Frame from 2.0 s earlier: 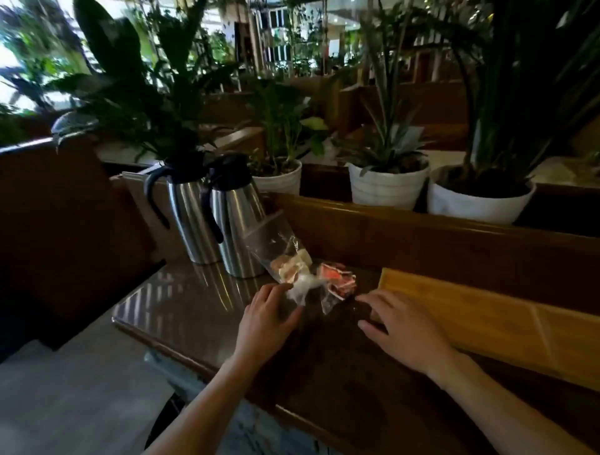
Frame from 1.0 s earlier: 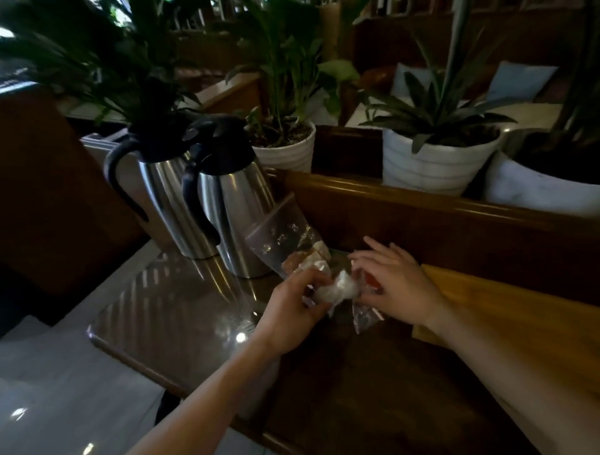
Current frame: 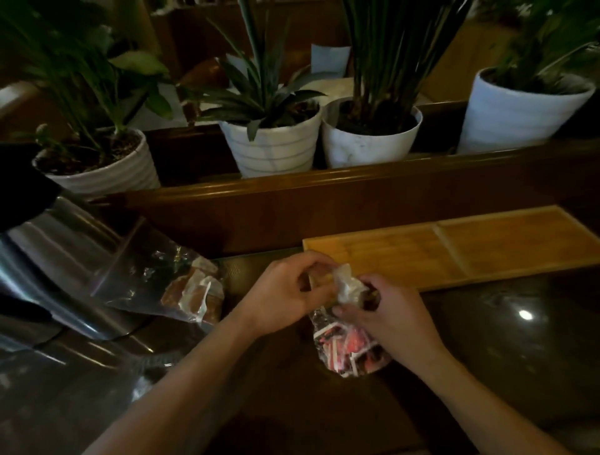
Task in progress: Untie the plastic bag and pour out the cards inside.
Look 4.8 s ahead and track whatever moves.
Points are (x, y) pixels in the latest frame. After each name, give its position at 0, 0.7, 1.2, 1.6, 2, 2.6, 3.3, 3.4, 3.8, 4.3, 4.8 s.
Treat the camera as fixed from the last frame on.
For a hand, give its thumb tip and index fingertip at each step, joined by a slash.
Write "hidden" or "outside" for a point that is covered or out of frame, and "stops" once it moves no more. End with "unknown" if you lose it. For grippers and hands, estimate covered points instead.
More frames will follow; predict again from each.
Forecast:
large clear plastic bag: (344, 326) (351, 341) (346, 339) (349, 342) (349, 344) (363, 324) (374, 311) (379, 303) (358, 269) (364, 247) (366, 231)
bunch of red and black cards: (349, 348) (353, 359) (349, 358) (356, 357) (359, 360) (368, 342) (381, 359) (385, 357) (359, 313) (369, 310) (381, 308)
left hand: (336, 284)/(339, 262) (346, 301)/(343, 286) (332, 295)/(330, 298) (335, 296)/(337, 305) (341, 298)/(343, 306) (340, 288)/(344, 288) (358, 294)/(371, 276) (366, 284)/(380, 268) (376, 255)/(339, 191) (354, 248)/(340, 204) (311, 230)/(311, 229)
right hand: (332, 308)/(345, 279) (349, 309)/(343, 289) (352, 315)/(350, 284) (353, 310)/(353, 300) (350, 307)/(354, 300) (379, 291)/(377, 284) (410, 229)/(401, 213) (410, 214)/(402, 201) (368, 279)/(357, 250) (403, 251)/(394, 238) (431, 250)/(416, 238)

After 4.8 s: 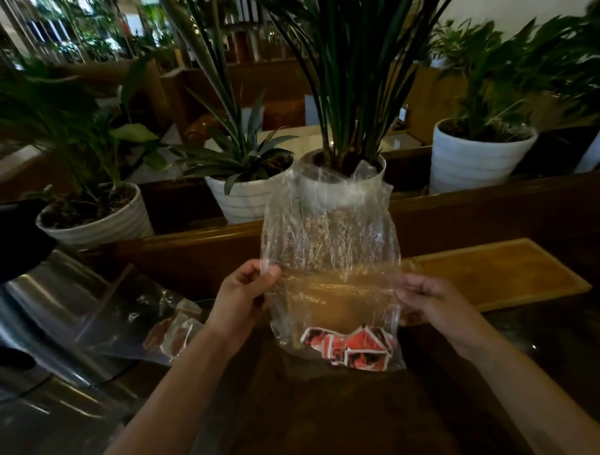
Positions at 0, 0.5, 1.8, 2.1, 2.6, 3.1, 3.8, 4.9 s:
large clear plastic bag: (333, 272) (334, 271) (337, 273) (333, 275) (337, 268) (331, 278) (316, 272) (298, 233)
bunch of red and black cards: (349, 347) (343, 347) (342, 350) (339, 353) (328, 349) (294, 348) (259, 331) (231, 255)
left hand: (279, 273)/(281, 272) (272, 266)/(271, 262) (296, 352)/(297, 345) (289, 355)/(293, 350) (277, 350)/(281, 341) (246, 323)/(254, 321) (221, 312)/(224, 312) (236, 168)/(242, 172)
right hand: (393, 289)/(376, 278) (390, 283)/(384, 284) (352, 221)/(368, 148) (338, 217)/(337, 147) (365, 161)/(367, 162) (402, 173)/(401, 178) (415, 214)/(410, 212) (401, 276)/(398, 269)

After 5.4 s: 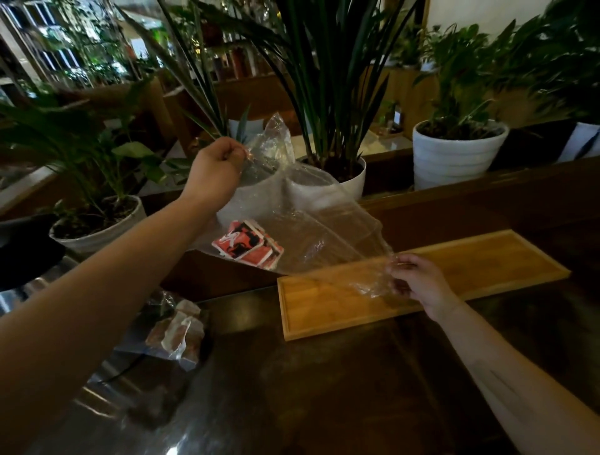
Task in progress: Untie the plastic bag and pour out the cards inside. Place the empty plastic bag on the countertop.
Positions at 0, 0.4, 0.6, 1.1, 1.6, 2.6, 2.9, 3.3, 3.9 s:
large clear plastic bag: (295, 223) (301, 221) (299, 221) (265, 206) (238, 200) (469, 309) (574, 308) outside outside
bunch of red and black cards: (248, 245) (323, 278) (337, 281) (336, 282) (319, 287) stops
left hand: (237, 149)/(251, 154) (251, 132)/(263, 139) (250, 129)/(261, 136) (212, 107)/(225, 115) (164, 116)/(174, 125) (360, 276)/(361, 264) (446, 274)/(444, 263) (515, 268)/(509, 260) (550, 236)/(547, 230)
right hand: (386, 271)/(385, 265) (386, 274)/(385, 269) (383, 273)/(384, 268) (363, 262)/(365, 255) (362, 250)/(361, 245) outside outside outside outside

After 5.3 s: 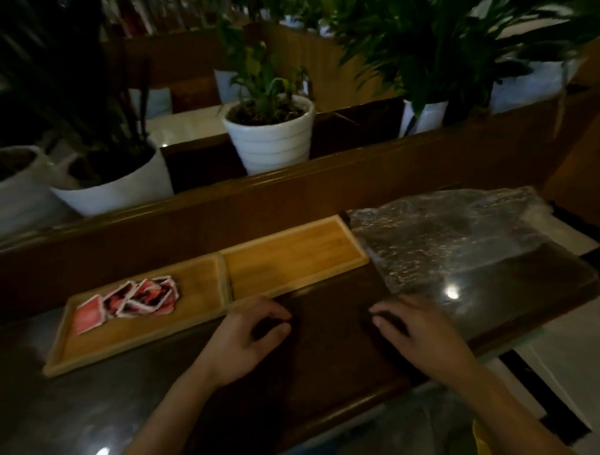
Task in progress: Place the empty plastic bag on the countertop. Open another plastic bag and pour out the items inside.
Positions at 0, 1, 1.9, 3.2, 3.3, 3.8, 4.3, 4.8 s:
left hand: (287, 326)/(294, 316) outside outside outside outside (6, 429)/(7, 404) (8, 430)/(19, 418) (16, 415)/(19, 425)
right hand: (375, 318)/(367, 309) (80, 421)/(75, 411) outside outside outside/(3, 370) outside outside (12, 416)/(3, 440)

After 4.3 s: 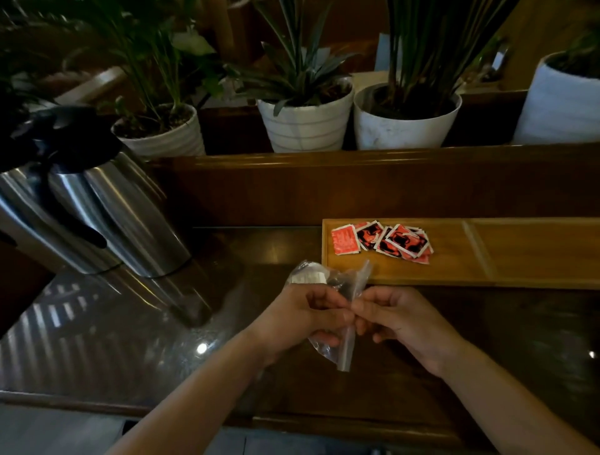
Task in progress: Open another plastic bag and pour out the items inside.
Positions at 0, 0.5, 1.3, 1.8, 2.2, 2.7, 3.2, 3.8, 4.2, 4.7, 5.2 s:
small clear zip bag: (333, 311) (328, 308) (335, 289) (322, 282) (321, 276) (308, 269) (313, 254) (391, 257) (507, 251) (596, 222) outside
bunch of brown and white packets: (308, 276) (304, 279) (309, 306) (300, 298) (301, 300) (300, 285) (301, 275) (343, 263) (421, 257) (476, 232) (534, 232)
left hand: (348, 317)/(350, 310) (350, 308)/(348, 316) (319, 277)/(310, 287) (302, 246)/(292, 265) (321, 237)/(315, 256) (297, 291)/(290, 277) (280, 301)/(282, 295) (314, 242)/(322, 241) (405, 229)/(411, 228) (478, 192)/(486, 194) (545, 158)/(552, 159)
right hand: (352, 303)/(346, 312) (353, 307)/(350, 324) (380, 293)/(388, 306) (377, 274)/(380, 264) (341, 282)/(344, 262) (323, 274)/(326, 266) (331, 239)/(330, 239) (462, 220)/(457, 226) (567, 218)/(561, 212) outside outside

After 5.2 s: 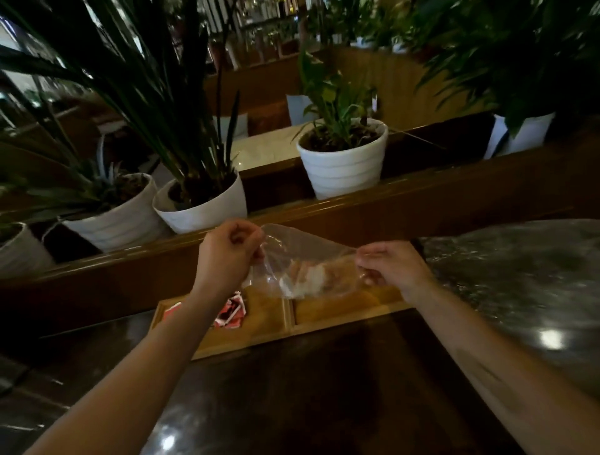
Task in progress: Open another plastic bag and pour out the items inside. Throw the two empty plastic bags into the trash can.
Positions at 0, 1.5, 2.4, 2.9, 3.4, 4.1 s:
large clear plastic bag: (520, 267) (520, 267) (520, 267) (520, 267) (520, 267) (585, 269)
small clear zip bag: (305, 264) (268, 247) (440, 421) outside outside outside
bunch of brown and white packets: (314, 278) (349, 277) stops
left hand: (260, 230)/(262, 230) (218, 209)/(219, 207) (413, 312)/(415, 318) (576, 341)/(588, 349) (565, 336)/(581, 282) outside
right hand: (358, 261)/(354, 255) (331, 242)/(328, 240) (486, 442)/(477, 410) outside outside outside

